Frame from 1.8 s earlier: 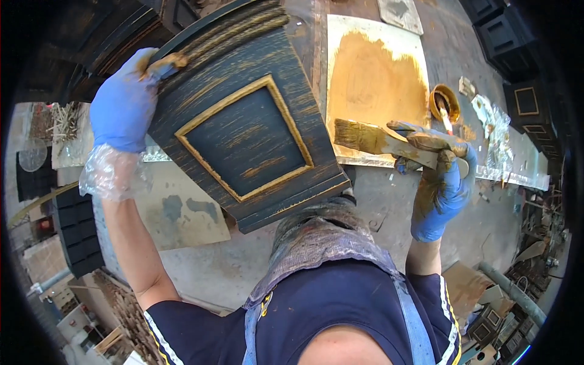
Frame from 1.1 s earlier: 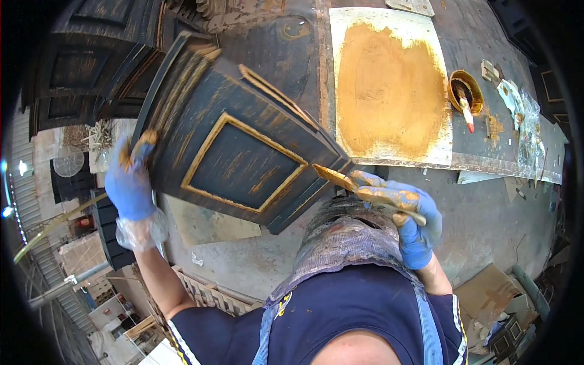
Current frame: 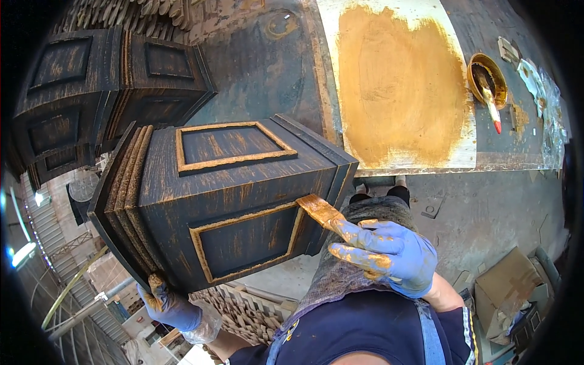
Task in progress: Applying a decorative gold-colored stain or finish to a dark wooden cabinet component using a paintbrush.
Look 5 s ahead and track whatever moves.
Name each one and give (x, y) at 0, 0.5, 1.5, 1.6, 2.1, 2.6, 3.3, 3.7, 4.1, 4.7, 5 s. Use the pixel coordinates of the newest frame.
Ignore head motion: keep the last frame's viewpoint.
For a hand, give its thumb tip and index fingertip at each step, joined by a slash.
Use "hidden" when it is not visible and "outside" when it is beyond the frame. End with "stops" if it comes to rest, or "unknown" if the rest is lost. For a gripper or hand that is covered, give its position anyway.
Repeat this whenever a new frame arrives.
dark wooden box with gold trim: (228, 192) (227, 195) (224, 195) (224, 196) (227, 194) (223, 197) (222, 197) (209, 212) (221, 172) (224, 155) (217, 152)
flat paintbrush with plain wooden handle: (338, 224) (339, 229) (339, 230) (338, 220) (317, 231) (295, 241) (263, 253) (255, 272) (404, 169) (532, 117) (519, 107)
left hand: (147, 278)/(143, 272) (147, 280)/(143, 272) (148, 282)/(143, 275) (147, 282)/(143, 275) (149, 280)/(144, 274) (158, 281)/(153, 272) (176, 273)/(163, 272) (162, 256)/(151, 253) (145, 204)/(135, 207) (161, 253)/(147, 233) (148, 233)/(133, 218)
right hand: (364, 276)/(340, 249) (368, 277)/(344, 251) (374, 274)/(351, 247) (375, 271)/(354, 241) (361, 283)/(329, 257) (343, 308)/(306, 285) (324, 323)/(277, 296) (311, 326)/(304, 300) (481, 167)/(445, 139) unknown

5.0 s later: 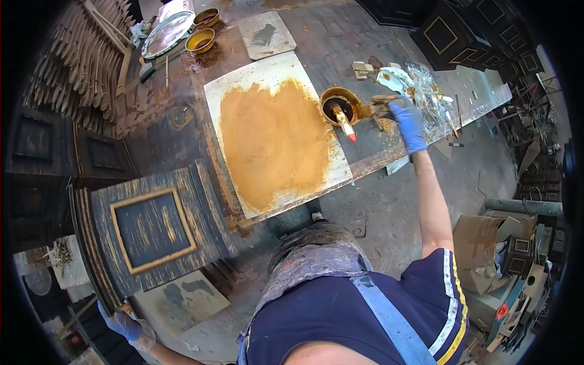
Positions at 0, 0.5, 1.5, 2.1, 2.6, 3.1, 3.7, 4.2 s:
dark wooden box with gold trim: (151, 228) (157, 223) (164, 219) (159, 203) (142, 218) (117, 230) (119, 218) (118, 214)
flat paintbrush with plain wooden handle: (374, 109) (356, 101) (359, 93) (370, 118) (217, 153) (173, 172) (159, 179) (157, 184)
left hand: (111, 301)/(96, 290) (76, 203)/(70, 201) (98, 230)/(87, 224) (93, 238)/(91, 231) (85, 241)/(86, 234) (98, 257)/(89, 255) stops
right hand: (394, 101)/(392, 97) (363, 95)/(363, 93) (364, 89)/(364, 87) (383, 121)/(375, 113) (240, 116)/(226, 121) (196, 167)/(189, 152) (186, 175)/(179, 163) (183, 180)/(176, 171)

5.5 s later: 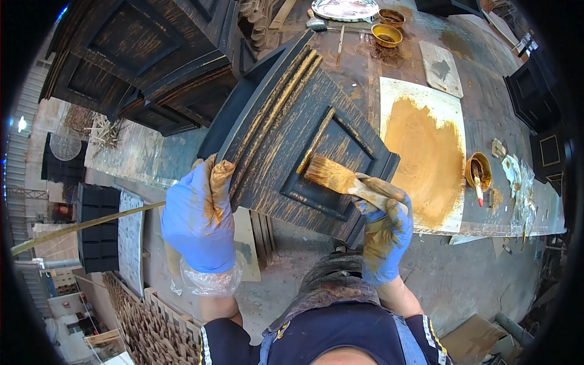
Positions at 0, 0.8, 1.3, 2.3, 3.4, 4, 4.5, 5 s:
dark wooden box with gold trim: (301, 151) (299, 148) (286, 150) (275, 146) (283, 138) (283, 134) (283, 129) (287, 135)
flat paintbrush with plain wooden handle: (352, 185) (335, 199) (356, 200) (343, 186) (364, 145) (367, 141) (383, 131) (382, 122)
left hand: (222, 170)/(209, 156) (223, 169)/(210, 154) (226, 170)/(215, 154) (232, 176)/(217, 157) stops
right hand: (398, 198)/(381, 184) (386, 217)/(383, 205) (405, 230)/(416, 199) (371, 232)/(393, 181) (401, 167)/(425, 142) (402, 161)/(422, 139) (414, 139)/(429, 123) (416, 127)/(433, 122)

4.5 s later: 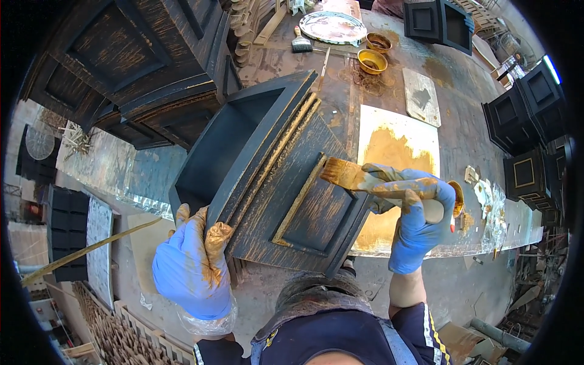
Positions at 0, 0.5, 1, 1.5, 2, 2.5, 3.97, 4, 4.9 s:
dark wooden box with gold trim: (274, 178) (277, 182) (298, 193) (292, 195) (246, 224) (229, 217) (261, 228) stops
flat paintbrush with plain wooden handle: (372, 184) (371, 172) (420, 187) (484, 200) (457, 201) (467, 199) (263, 215) (262, 215) (278, 220)
left hand: (222, 224)/(198, 213) (220, 225)/(197, 210) (234, 286)/(165, 206) (169, 233)/(160, 211) (129, 258)/(132, 226) (126, 248)/(120, 232) (167, 210)/(165, 200) (167, 210)/(165, 200) (163, 211)/(164, 194)
right hand: (402, 194)/(417, 179) (403, 180)/(419, 175) (461, 197)/(449, 187) (489, 210)/(489, 205) (462, 201)/(463, 199) (475, 197)/(475, 196) (293, 177)/(273, 181) (292, 178)/(272, 181) (302, 185)/(287, 190)

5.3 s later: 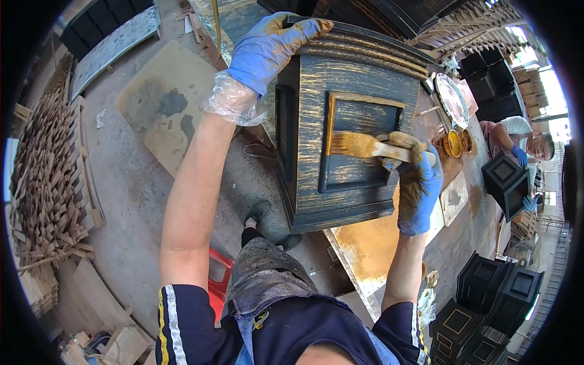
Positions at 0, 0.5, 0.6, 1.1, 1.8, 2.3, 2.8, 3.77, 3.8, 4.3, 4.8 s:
flat paintbrush with plain wooden handle: (379, 149) (371, 167) (370, 167) (375, 178) (373, 183) (367, 207) (371, 200) (380, 166) (385, 166) (375, 146) (384, 137)
left hand: (316, 27)/(318, 27) (323, 16)/(316, 21) (324, 14)/(319, 22) (324, 13)/(315, 19) (326, 13)/(309, 17) (331, 14)/(316, 20) (335, 15)/(313, 23) (326, 35)/(315, 32) (326, 36)/(314, 32) (324, 40)/(311, 33) (324, 41)/(311, 32)
right hand: (425, 147)/(405, 140) (414, 164)/(410, 156) (413, 166)/(410, 158) (416, 179)/(415, 169) (413, 187)/(413, 177) (397, 227)/(405, 214) (394, 219)/(406, 209) (407, 184)/(423, 176) (411, 185)/(425, 178) (403, 166)/(420, 163) (411, 158)/(430, 150)

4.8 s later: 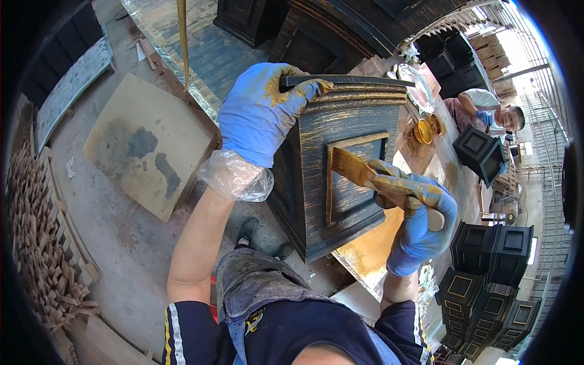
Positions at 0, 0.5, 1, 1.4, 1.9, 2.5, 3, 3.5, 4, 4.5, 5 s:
dark wooden box with gold trim: (338, 164) (338, 166) (322, 153) (254, 123) (286, 139) (298, 148) (310, 150) (316, 149) (320, 149) (316, 151) (321, 153)
flat paintbrush with plain wooden handle: (379, 182) (377, 177) (426, 244) (418, 270) (411, 270) (418, 270) (416, 268) (370, 227) (364, 227) (356, 235) (344, 235)
left hand: (310, 87)/(293, 74) (298, 88)/(288, 74) (240, 52)/(242, 46) (197, 31)/(199, 27) (237, 49)/(234, 43) (255, 50)/(252, 43) (252, 52)/(253, 42) (252, 53)/(254, 41) (258, 55)/(260, 42) (248, 54)/(256, 43) (256, 58)/(265, 44)
right hand: (404, 198)/(419, 190) (408, 192)/(422, 186) (445, 257)/(438, 247) (424, 274)/(423, 275) (415, 272)/(416, 270) (421, 276)/(420, 273) (427, 283)/(422, 270) (388, 248)/(382, 238) (381, 251)/(376, 243) (376, 257)/(373, 248) (366, 258)/(363, 248)

